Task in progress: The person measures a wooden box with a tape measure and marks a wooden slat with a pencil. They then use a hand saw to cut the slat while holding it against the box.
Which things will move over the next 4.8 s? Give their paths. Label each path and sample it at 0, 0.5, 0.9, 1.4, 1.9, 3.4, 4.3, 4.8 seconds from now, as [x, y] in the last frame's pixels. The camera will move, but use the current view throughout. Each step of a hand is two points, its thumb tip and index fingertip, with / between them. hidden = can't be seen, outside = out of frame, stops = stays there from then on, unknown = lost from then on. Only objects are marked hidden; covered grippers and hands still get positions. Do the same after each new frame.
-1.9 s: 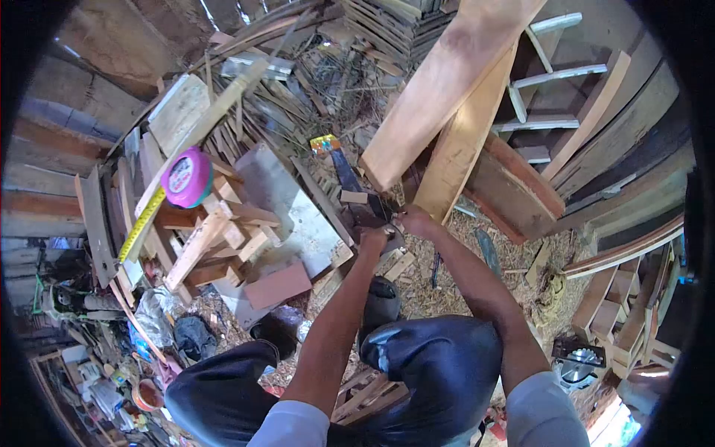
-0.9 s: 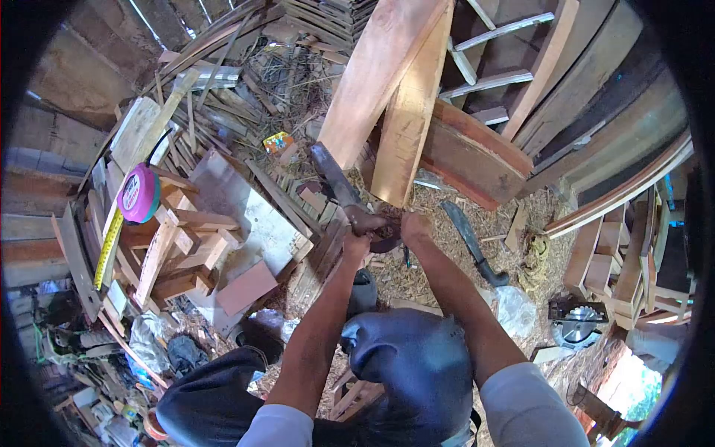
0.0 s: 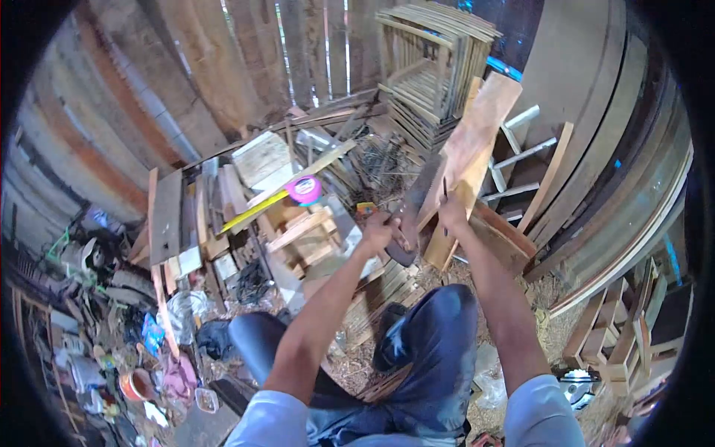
hand saw: [411, 215] [350, 255] [340, 257] [350, 255] [336, 260] stops
black pencil: [445, 190] [392, 202] [352, 221] [363, 185] [294, 185] [292, 175] [307, 161] [314, 183]
left hand: [399, 220]/[398, 220] [321, 259]/[320, 258] [322, 259]/[318, 251] [332, 279]/[338, 265] [303, 205]/[300, 198] [298, 207]/[296, 190] [226, 225]/[219, 225] [222, 227]/[222, 231]
right hand: [438, 196]/[441, 199] [390, 207]/[397, 212] [359, 232]/[364, 237] [362, 188]/[369, 193] [304, 179]/[310, 187] [305, 178]/[302, 179] [313, 159]/[313, 167] [308, 188]/[319, 176]

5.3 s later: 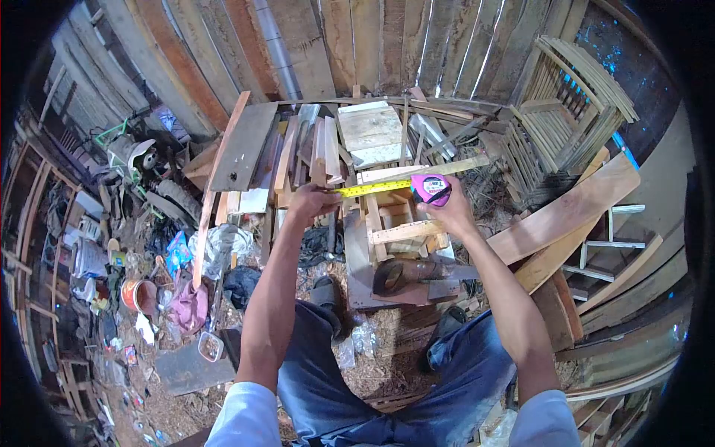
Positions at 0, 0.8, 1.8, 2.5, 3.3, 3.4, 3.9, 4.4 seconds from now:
pink tape measure: [431, 188] [445, 178] [443, 183] [438, 186] [431, 191] [431, 193] [429, 190] [425, 188]
black pencil: [438, 197] [460, 185] [457, 188] [439, 191] [446, 176] [441, 177] [440, 175] [426, 185]
right hand: [419, 206]/[444, 178] [436, 189]/[456, 175] [436, 193]/[455, 181] [434, 197]/[446, 167] [426, 176]/[426, 171] [420, 180]/[421, 174] [418, 164]/[414, 157] [412, 180]/[412, 173]

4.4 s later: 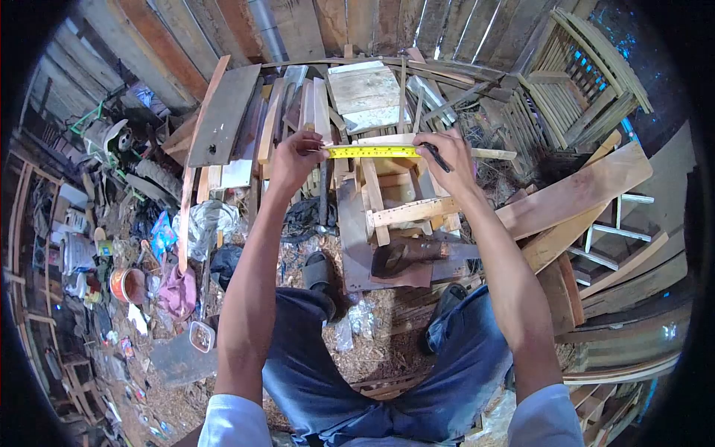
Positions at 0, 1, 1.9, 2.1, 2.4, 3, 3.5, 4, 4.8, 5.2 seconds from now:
pink tape measure: [433, 159] [437, 160] [435, 155] [435, 155] [436, 156] [443, 160] [449, 172] [452, 155] [455, 147] [452, 147]
black pencil: [437, 156] [443, 160] [442, 142] [444, 149] [445, 151] [451, 150] [456, 153] [459, 161] [474, 145] [468, 149]
right hand: [420, 150]/[419, 142] [426, 149]/[423, 142] [419, 148]/[420, 141] [420, 150]/[421, 144] [421, 149]/[425, 144] [426, 151]/[426, 146] [431, 152]/[439, 135] [453, 174]/[459, 139] [452, 150]/[463, 128] [451, 153]/[458, 128]

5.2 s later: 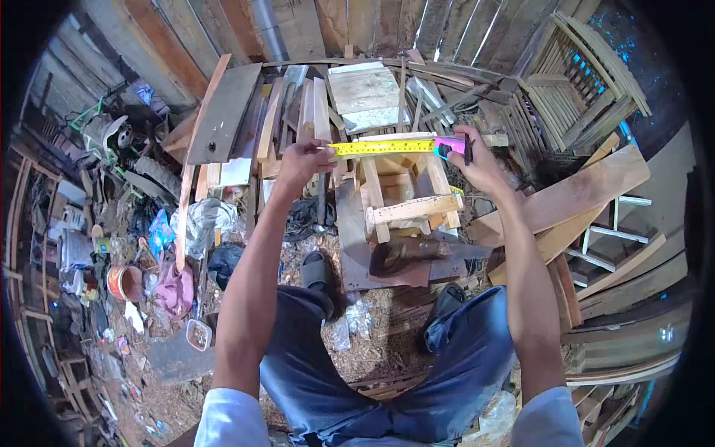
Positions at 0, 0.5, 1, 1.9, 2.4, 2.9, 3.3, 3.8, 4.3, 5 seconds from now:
pink tape measure: [451, 148] [455, 143] [454, 130] [453, 137] [453, 137] [452, 131] [452, 139] [453, 141] [451, 140] [444, 154]
black pencil: [467, 150] [480, 149] [481, 140] [478, 144] [478, 144] [479, 141] [477, 145] [477, 150] [475, 149] [461, 150]
left hand: [331, 150]/[330, 147] [331, 151]/[330, 146] [336, 158]/[337, 151] [331, 163]/[328, 142] [346, 162]/[345, 142] [341, 165]/[342, 147] stops
right hand: [450, 154]/[457, 129] [452, 146]/[463, 127] [451, 131]/[464, 112] [450, 136]/[464, 118] [450, 137]/[463, 119] [449, 131]/[463, 112] [448, 139]/[461, 121] [450, 141]/[461, 125] [450, 142]/[460, 124] [443, 131]/[442, 122]

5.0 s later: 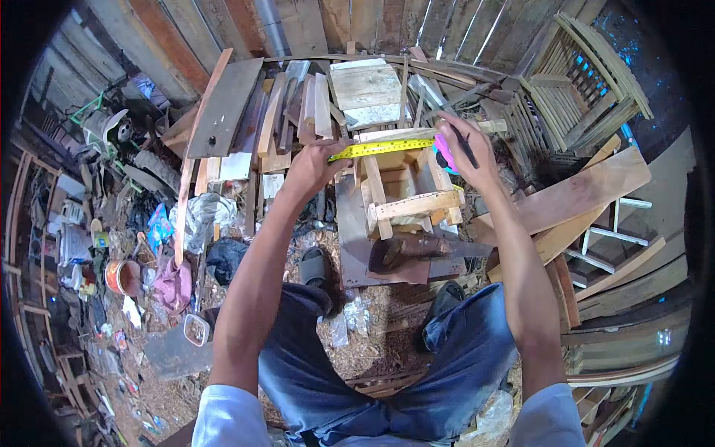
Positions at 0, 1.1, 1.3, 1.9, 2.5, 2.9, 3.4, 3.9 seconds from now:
black pencil: [464, 146] [446, 128] [444, 128] [443, 130] [454, 126] [454, 163] [453, 158] [458, 156]
left hand: [347, 162]/[348, 145] [343, 156]/[347, 136] [343, 156]/[348, 136] [344, 155]/[349, 135] [345, 155]/[350, 135] [340, 153]/[345, 132] [329, 142]/[331, 139] [338, 152]/[333, 144]
right hand: [445, 127]/[445, 119] [423, 134]/[425, 131] [422, 135]/[423, 132] [422, 136]/[424, 133] [429, 128]/[428, 123] [437, 172]/[458, 137] [440, 169]/[456, 137] [451, 163]/[463, 136]

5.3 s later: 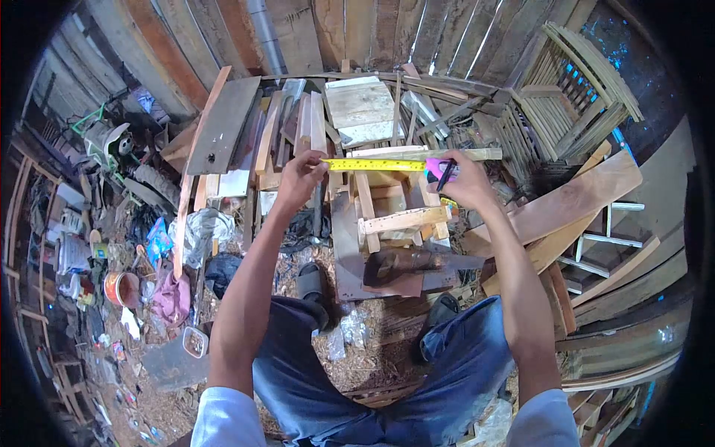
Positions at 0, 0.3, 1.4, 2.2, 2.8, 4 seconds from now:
pink tape measure: [440, 172] [422, 172] [410, 175] [417, 167] [539, 204] [461, 281]
black pencil: [446, 175] [428, 178] [414, 174] [425, 173] hidden [550, 221]
thin pale wooden slat: [409, 158] [418, 159] [418, 159] [434, 150] [531, 157] [541, 216]
left hand: [327, 166]/[327, 161] [306, 153]/[306, 146] [357, 172]/[351, 155] [360, 179]/[368, 160] [507, 210]/[507, 204] [508, 244]/[498, 231]
right hand: [432, 190]/[446, 161] [412, 193]/[427, 162] [399, 190]/[419, 163] [408, 177]/[425, 155] [541, 184]/[526, 188] [540, 207]/[537, 206]

